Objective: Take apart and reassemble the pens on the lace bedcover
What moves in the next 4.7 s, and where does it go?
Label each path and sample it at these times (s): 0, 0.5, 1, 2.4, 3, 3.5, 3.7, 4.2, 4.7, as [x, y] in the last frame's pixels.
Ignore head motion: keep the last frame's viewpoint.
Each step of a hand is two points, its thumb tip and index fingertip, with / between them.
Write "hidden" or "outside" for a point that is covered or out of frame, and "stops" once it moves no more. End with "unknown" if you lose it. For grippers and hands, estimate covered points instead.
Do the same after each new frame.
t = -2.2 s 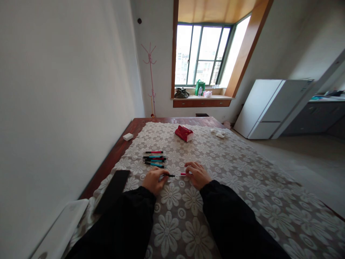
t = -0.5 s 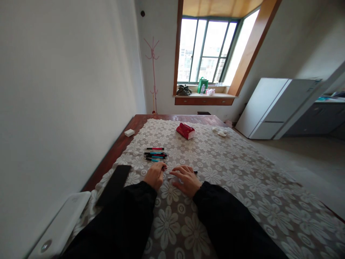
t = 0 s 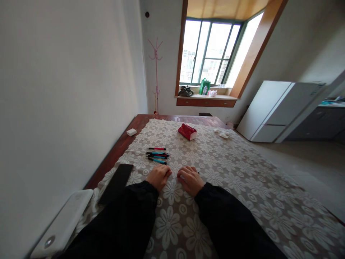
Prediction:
left hand: [171, 173]/[170, 175] [172, 176]/[178, 174] [176, 179]/[178, 176] [173, 174]/[173, 175] [165, 184]/[178, 174] [170, 175]/[174, 172] [171, 176]/[175, 173] [172, 177]/[175, 174] [173, 178]/[175, 175]
right hand: [179, 178]/[179, 179] [181, 175]/[180, 176] [180, 176]/[181, 176] [185, 174]/[183, 174] [182, 176]/[180, 175] [183, 175]/[180, 175] [183, 174]/[181, 174] [182, 176]/[182, 176] [180, 179]/[181, 175]

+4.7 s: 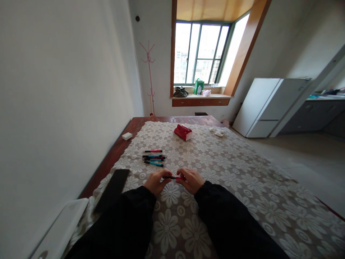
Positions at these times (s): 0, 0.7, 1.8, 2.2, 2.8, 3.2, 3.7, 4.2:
left hand: [170, 179]/[172, 176] [171, 179]/[173, 177] [168, 173]/[166, 180] [170, 175]/[169, 171] [168, 173]/[168, 175] [168, 172]/[168, 178] [169, 174]/[168, 180] [169, 175]/[169, 179]

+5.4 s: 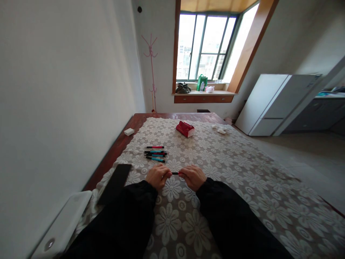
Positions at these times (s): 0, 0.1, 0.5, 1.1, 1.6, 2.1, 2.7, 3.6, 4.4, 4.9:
pink and black pen: [179, 173] [180, 172] [179, 165] [182, 161] [185, 162] stops
black pen grip section: [175, 173] [175, 172] [172, 167] [175, 161] [178, 162] stops
blue and black pen: [156, 159] [156, 159] [156, 159] [156, 159] [157, 165] [172, 176] [176, 175] stops
left hand: [172, 174]/[170, 178] [171, 173]/[170, 176] [169, 170]/[170, 172] [164, 168]/[164, 160] [161, 168]/[165, 167] [174, 177]/[175, 173] [172, 176]/[173, 174] [170, 175]/[172, 170] [173, 176]/[172, 175] [171, 172]/[169, 179]
right hand: [180, 175]/[180, 177] [180, 173]/[180, 173] [192, 159]/[183, 164] [191, 160]/[190, 161] [192, 164]/[191, 161] [179, 177]/[180, 178] [180, 176]/[180, 177] stops

